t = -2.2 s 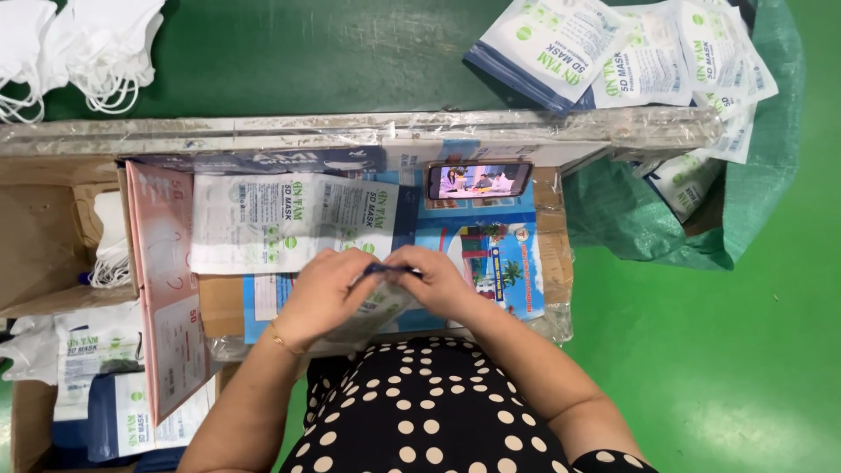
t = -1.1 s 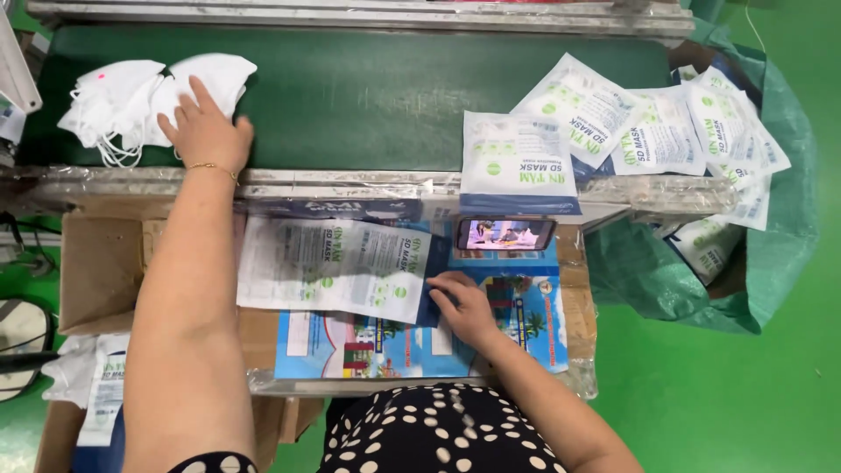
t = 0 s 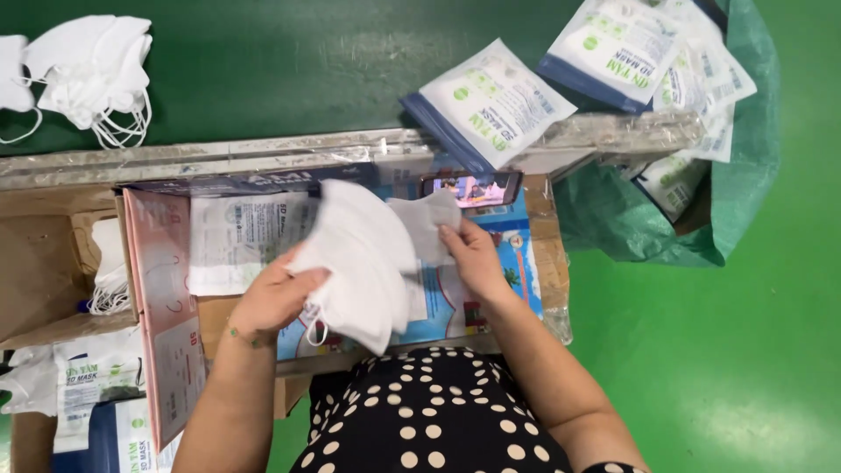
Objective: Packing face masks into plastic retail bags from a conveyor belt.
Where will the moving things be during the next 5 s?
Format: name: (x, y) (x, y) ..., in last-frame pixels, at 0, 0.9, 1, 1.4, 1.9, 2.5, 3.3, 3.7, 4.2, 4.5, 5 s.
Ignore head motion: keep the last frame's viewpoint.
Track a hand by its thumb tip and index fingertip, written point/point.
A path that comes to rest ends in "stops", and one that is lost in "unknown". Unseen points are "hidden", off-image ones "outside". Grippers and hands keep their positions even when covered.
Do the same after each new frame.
white and blue mask bag: (297, 226) (297, 226) (297, 226) (297, 226) (321, 239) (339, 247) (365, 288) (365, 290) (383, 305) (367, 311) (508, 88)
stack of white masks: (357, 263) (396, 259) (403, 266) (483, 315) (399, 286) (412, 256) (378, 270) hidden hidden hidden hidden
stack of white masks: (92, 68) (92, 68) (92, 68) (92, 68) (92, 68) (92, 68) (92, 68) (92, 68) (92, 68) (92, 68) (64, 62)
left hand: (322, 273)/(336, 243) (386, 277)/(388, 225) (396, 286)/(400, 232) (382, 264)/(375, 234) (364, 243)/(352, 244) (387, 270)/(377, 273) (357, 261)/(348, 245) (363, 271)/(355, 266) (381, 290)/(374, 281) (363, 283)/(362, 279) (215, 116)/(142, 52)
right hand: (444, 229)/(435, 221) (394, 289)/(398, 231) (392, 304)/(397, 239) (443, 281)/(431, 266) (419, 299)/(410, 280) (402, 262)/(402, 252) (383, 309)/(386, 260) (388, 302)/(387, 288) (391, 292)/(390, 282) (397, 295)/(403, 289) (519, 185)/(485, 159)

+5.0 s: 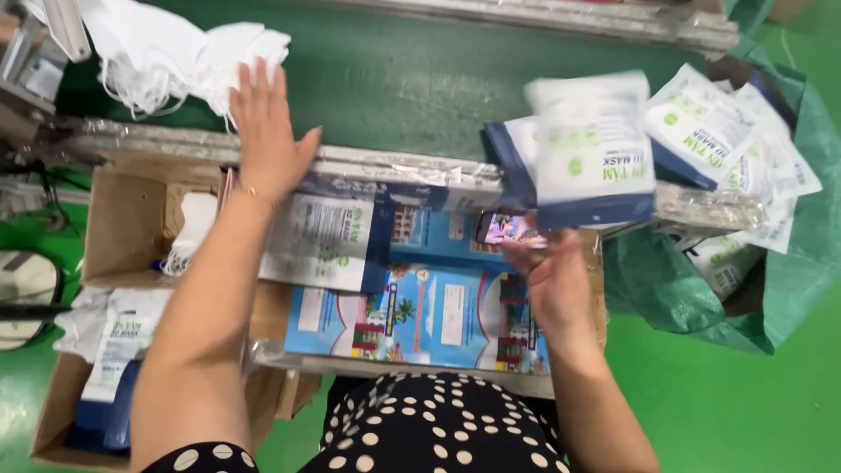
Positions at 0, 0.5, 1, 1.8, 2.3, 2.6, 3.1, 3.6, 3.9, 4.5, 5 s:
white and blue mask bag: (591, 148) (685, 137) stops
white and blue mask bag: (328, 242) (328, 242) (328, 242) (328, 242) (328, 242) (318, 240) (323, 266) (331, 319) (359, 334) (382, 332) (410, 307)
stack of white masks: (236, 63) (353, 90) (452, 271) (461, 292) (467, 290) (402, 322) (380, 284) (402, 309) (419, 319) (440, 318) (446, 307)
left hand: (318, 125)/(279, 64) (330, 119)/(330, 106) (409, 294)/(383, 218) (411, 289)/(434, 254) (370, 243)/(366, 221) (370, 234)/(358, 240) (366, 289)/(355, 294) (388, 315)/(377, 322) (394, 330)/(383, 337) (411, 332)/(401, 336) (415, 307)/(395, 280)
right hand: (586, 237)/(554, 208) (486, 283)/(477, 265) (452, 290)/(465, 259) (452, 306)/(437, 282) (463, 301)/(462, 278) (433, 331)/(420, 309) (393, 284)/(402, 273) (391, 327)/(385, 316) (393, 334)/(386, 321) (406, 335)/(397, 325) (418, 331)/(411, 309)

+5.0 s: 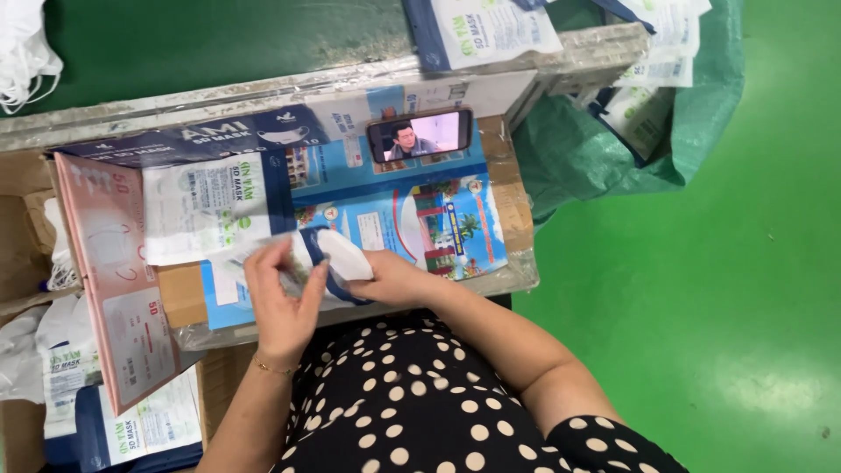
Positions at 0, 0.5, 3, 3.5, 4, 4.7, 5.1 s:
white and blue mask bag: (292, 265) (306, 292) hidden hidden hidden hidden hidden
stack of white masks: (24, 50) (24, 50) (24, 50) (24, 50) (24, 50) (185, 140) (296, 278)
pile of filled mask bags: (657, 35) (657, 35) (624, 28) (632, 33) stops
left hand: (320, 265)/(291, 245) (326, 264)/(322, 262) unknown
right hand: (348, 289)/(337, 269) (360, 307)/(361, 303) (585, 114)/(585, 83) (621, 142)/(610, 134) (647, 120)/(658, 103) (351, 268)/(348, 207) (333, 289)/(324, 260)

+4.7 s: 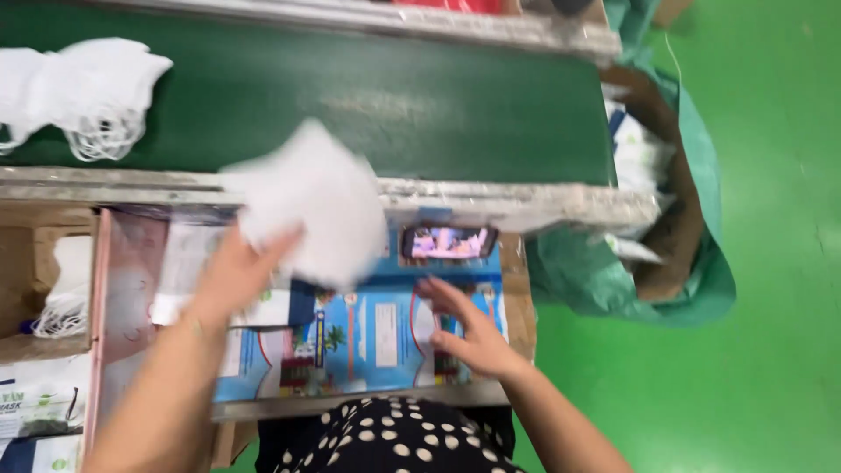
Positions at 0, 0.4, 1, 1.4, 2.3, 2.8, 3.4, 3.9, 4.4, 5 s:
white and blue mask bag: (197, 269) (197, 269) (197, 269) (197, 269) (357, 329) (372, 363) (391, 388) (449, 276) (553, 163) (553, 163)
stack of white masks: (313, 204) (374, 338) (517, 419) (397, 333) (409, 342) hidden hidden hidden hidden hidden
stack of white masks: (110, 89) (110, 89) (110, 89) (110, 89) (110, 89) (110, 89) (110, 89) (110, 89) (348, 148) (424, 319)
stack of white masks: (24, 89) (24, 89) (24, 89) (24, 89) (24, 89) (24, 89) (24, 89) (24, 89) (24, 89) (134, 128)
left hand: (296, 239)/(298, 211) (350, 357)/(329, 290) (321, 300)/(312, 276) (310, 288)/(301, 277) (371, 329)/(360, 299) (388, 339)/(385, 339) (391, 358)/(387, 349) (307, 243)/(291, 215) (315, 178)/(325, 143) (282, 140)/(243, 120)
right hand: (431, 336)/(430, 280) (393, 349)/(389, 321) (437, 360)/(425, 349) (423, 344)/(404, 321) (397, 358)/(390, 347) (408, 384)/(397, 376) (395, 355)/(391, 349) (478, 293)/(465, 292) (453, 316)/(451, 288) (449, 318)/(442, 293)

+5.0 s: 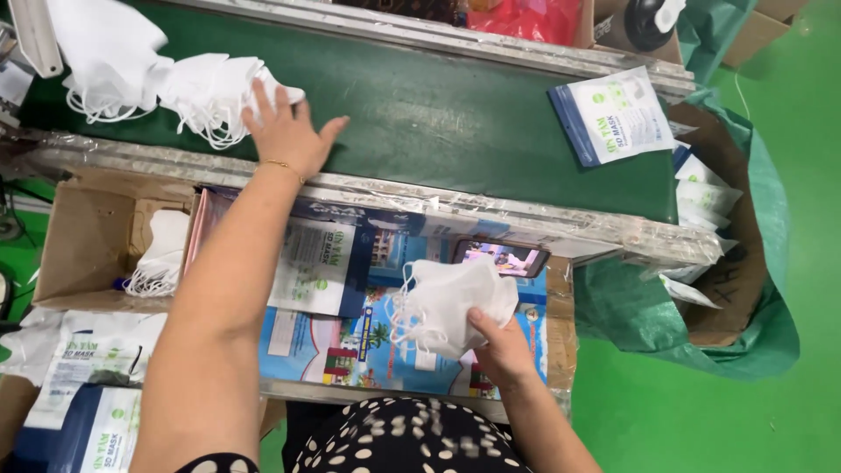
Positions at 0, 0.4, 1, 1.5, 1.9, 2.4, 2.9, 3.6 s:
white and blue mask bag: (318, 267) (318, 267) (318, 267) (318, 267) (318, 267) (318, 267) (370, 289) (409, 333)
stack of white masks: (453, 305) (457, 312) (429, 304) (430, 319) (542, 434) (426, 317) (395, 328) (428, 331)
stack of white masks: (221, 95) (233, 123) stops
left hand: (342, 124)/(308, 103) (388, 285)/(418, 262) (408, 316)/(420, 267) (412, 330)/(422, 286) (350, 286)/(343, 258) (350, 284)/(338, 261) (386, 314)/(376, 308) (402, 332)/(394, 315)
right hand: (476, 313)/(471, 289) (480, 317)/(471, 276) (424, 334)/(439, 288) (419, 338)/(423, 308) (454, 349)/(447, 337) (435, 341)/(422, 309) (400, 339)/(405, 316) (415, 361)/(407, 344)

